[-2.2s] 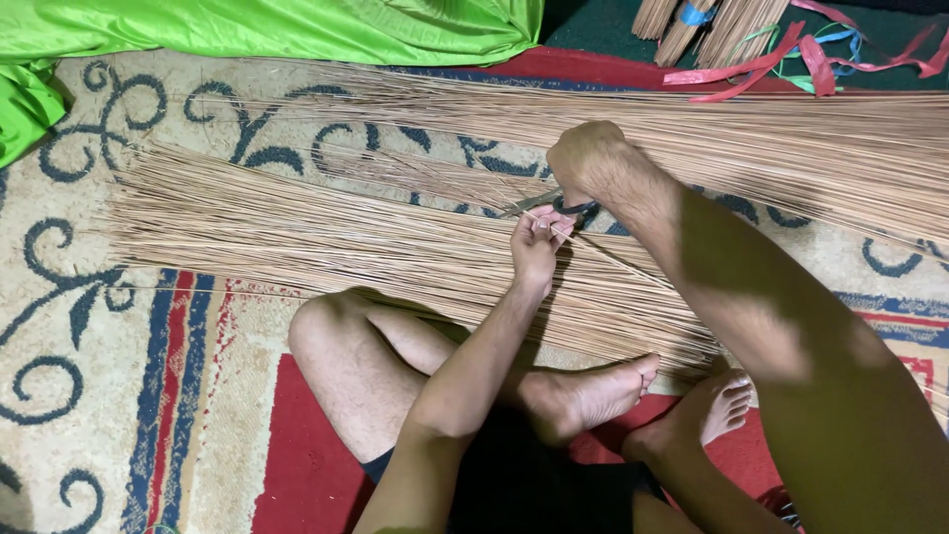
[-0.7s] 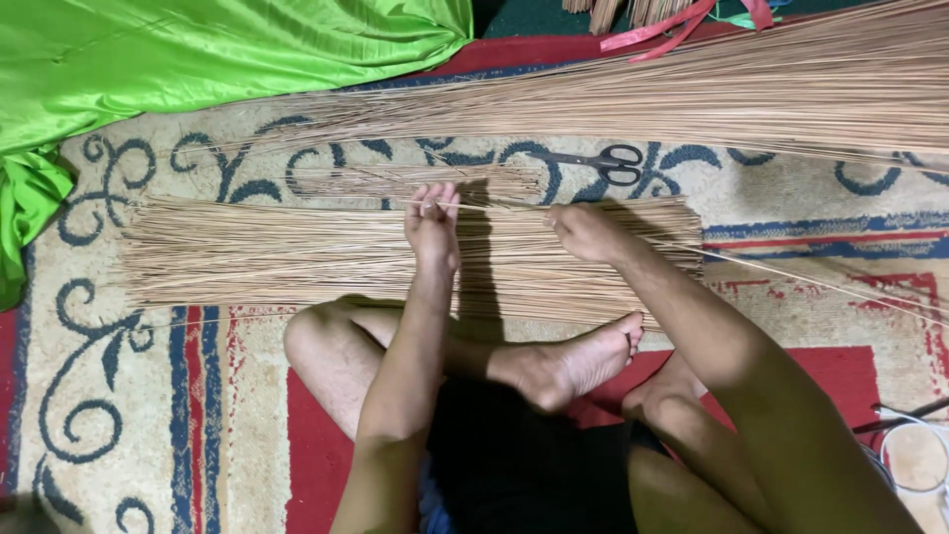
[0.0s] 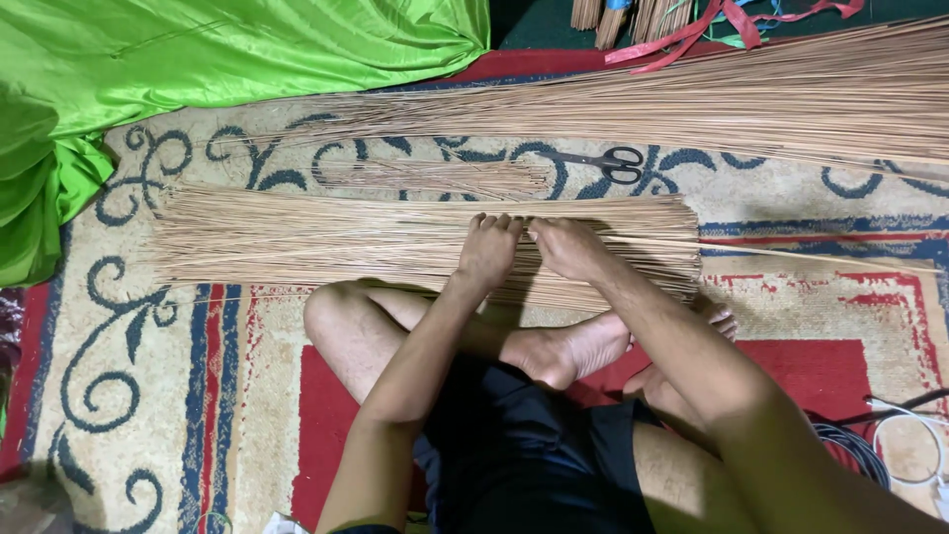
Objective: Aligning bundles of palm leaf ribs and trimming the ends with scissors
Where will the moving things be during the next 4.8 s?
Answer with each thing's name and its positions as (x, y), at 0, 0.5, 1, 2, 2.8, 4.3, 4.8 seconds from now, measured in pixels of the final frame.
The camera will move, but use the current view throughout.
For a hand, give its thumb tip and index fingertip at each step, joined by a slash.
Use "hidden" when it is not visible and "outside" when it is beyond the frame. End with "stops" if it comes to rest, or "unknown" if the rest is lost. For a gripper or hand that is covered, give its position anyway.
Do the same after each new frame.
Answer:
thin palm leaf ribs: (652, 243) (635, 234) (671, 229) (549, 231) hidden hidden hidden
left hand: (511, 240)/(517, 232) (509, 241)/(509, 231) (463, 229)/(457, 227) (486, 244)/(495, 245) (492, 251)/(491, 238) (508, 297)/(521, 226) (457, 198)/(459, 171)
right hand: (541, 239)/(529, 234) (569, 243)/(563, 235) (606, 234)/(603, 230) (590, 239)/(590, 238) (592, 238)/(595, 231) (697, 194)/(695, 198) (605, 186)/(609, 173)

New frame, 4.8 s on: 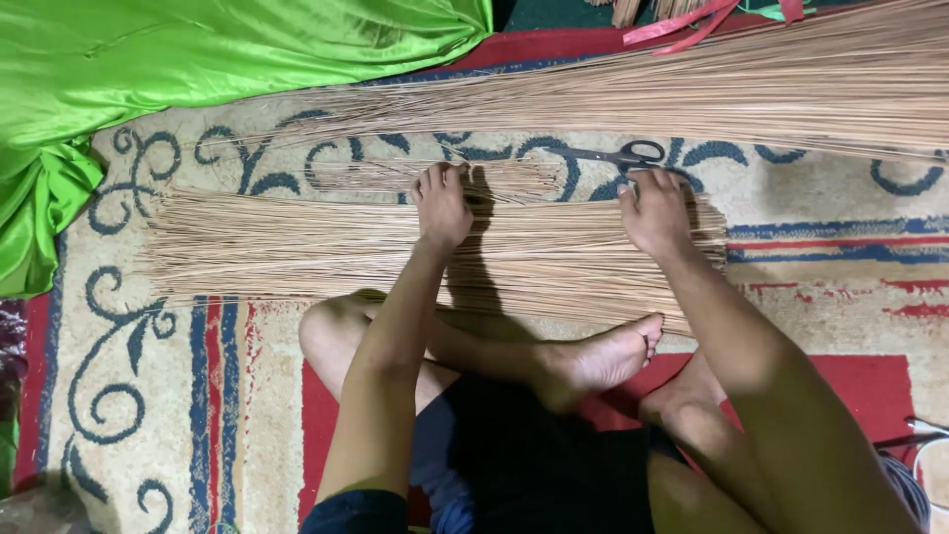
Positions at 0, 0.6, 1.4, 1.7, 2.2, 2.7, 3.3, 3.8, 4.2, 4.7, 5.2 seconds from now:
thin palm leaf ribs: hidden hidden hidden hidden (540, 173) (584, 215) (559, 215) (554, 227) (567, 226) (564, 233) (572, 221)
left hand: (460, 202)/(462, 173) (453, 177)/(467, 162) (484, 102)/(485, 101) (485, 99)/(486, 98) (521, 194)/(523, 190) (460, 231)/(457, 230) (476, 227)/(471, 225) (544, 242)/(544, 239) (463, 232)/(459, 227) (526, 243)/(527, 241) (557, 235)/(559, 235)
right hand: (622, 192)/(627, 176) (557, 182)/(559, 169) (568, 169)/(572, 156) (570, 169)/(572, 153) (549, 198)/(550, 180) (611, 217)/(617, 215) (613, 227)/(614, 220) (560, 242)/(563, 240) (638, 242)/(641, 236) (586, 243)/(587, 239) (654, 235)/(651, 227)

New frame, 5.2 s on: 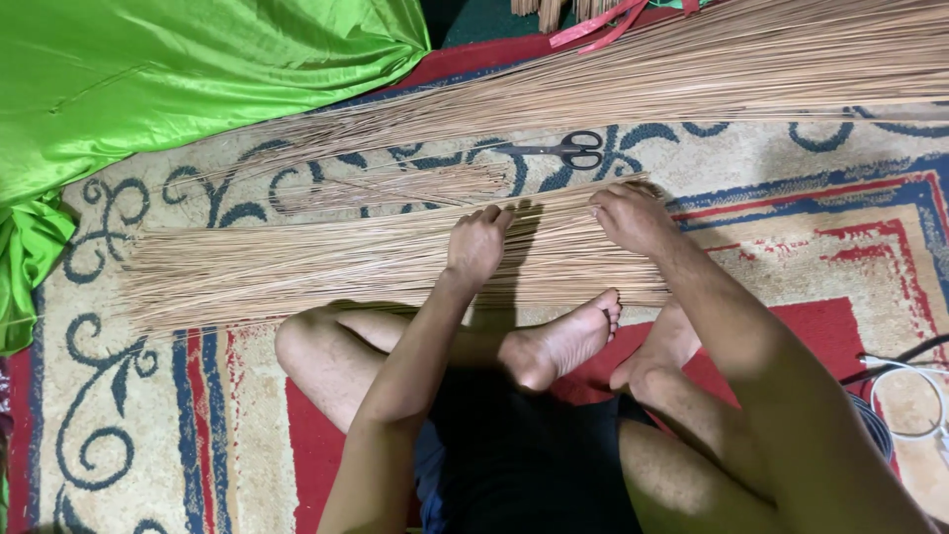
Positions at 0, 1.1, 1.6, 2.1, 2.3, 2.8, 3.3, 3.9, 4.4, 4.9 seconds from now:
thin palm leaf ribs: (519, 209) (506, 204) (492, 201) (493, 202) (494, 195) (491, 204) (507, 213) (514, 216) (526, 214) (565, 208)
left hand: (506, 224)/(509, 223) (496, 211)/(498, 211) (478, 206)/(482, 208) (483, 209)/(485, 207) (483, 200)/(486, 200) (479, 215)/(483, 215) (503, 230)/(505, 232) (492, 229)/(497, 227) (471, 232)/(477, 227) (459, 233)/(462, 228)
right hand: (596, 213)/(593, 206) (654, 198)/(646, 178) (625, 165)/(636, 149) (628, 161)/(642, 144) (635, 159)/(650, 143) (632, 158)/(649, 139) (538, 230)/(530, 227) (529, 230)/(526, 228) (555, 227)/(548, 220) (582, 218)/(575, 210)

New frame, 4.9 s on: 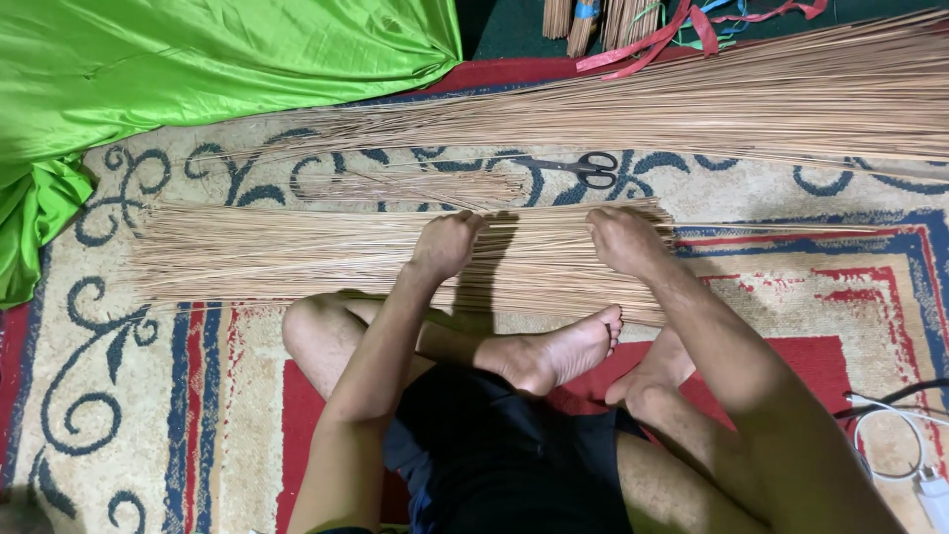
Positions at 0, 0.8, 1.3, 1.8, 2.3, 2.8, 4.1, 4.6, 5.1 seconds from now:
black-handled scissors: (575, 168) (575, 168) (575, 168) (575, 168) (575, 168) (575, 168) (593, 176) (529, 172) (509, 176)
thin palm leaf ribs: (578, 224) (617, 230) (638, 238) (619, 259) (612, 251) (608, 246) (586, 245) (582, 243) (577, 244)
left hand: (474, 237)/(477, 233) (481, 238)/(485, 235) (495, 246)/(499, 242) (482, 252)/(494, 246) (494, 251)/(482, 245) (466, 223)/(464, 203) (474, 214)/(484, 201) (487, 202)/(499, 193) (493, 200)/(507, 191)
right hand: (594, 236)/(587, 228) (591, 235)/(585, 230) (585, 244)/(583, 246) (533, 256)/(528, 259) (516, 237)/(514, 242) (524, 235)/(517, 247) (612, 196)/(620, 182) (543, 193)/(561, 179) (527, 193)/(549, 179)

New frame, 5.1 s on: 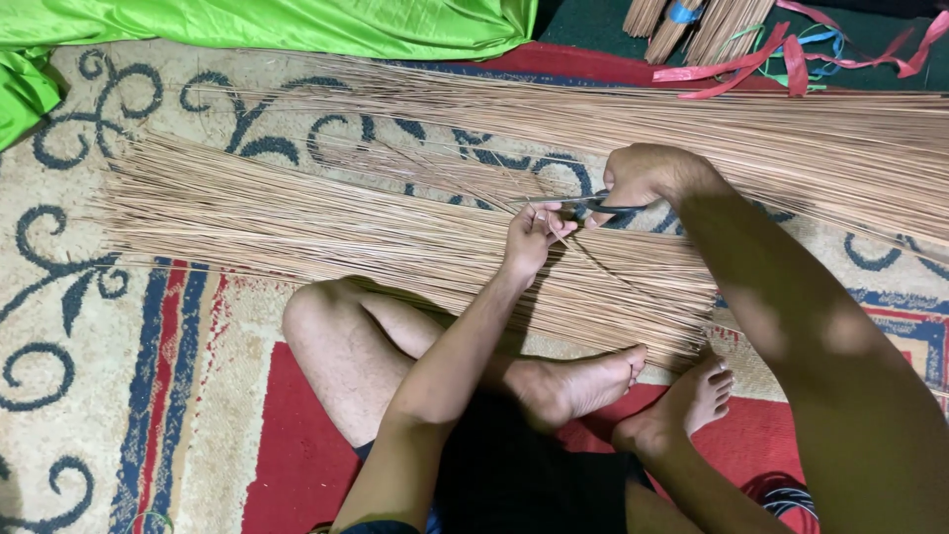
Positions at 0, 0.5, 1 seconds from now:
right hand: (594, 222)/(618, 209) (591, 226)/(616, 200) (583, 229)/(609, 189)

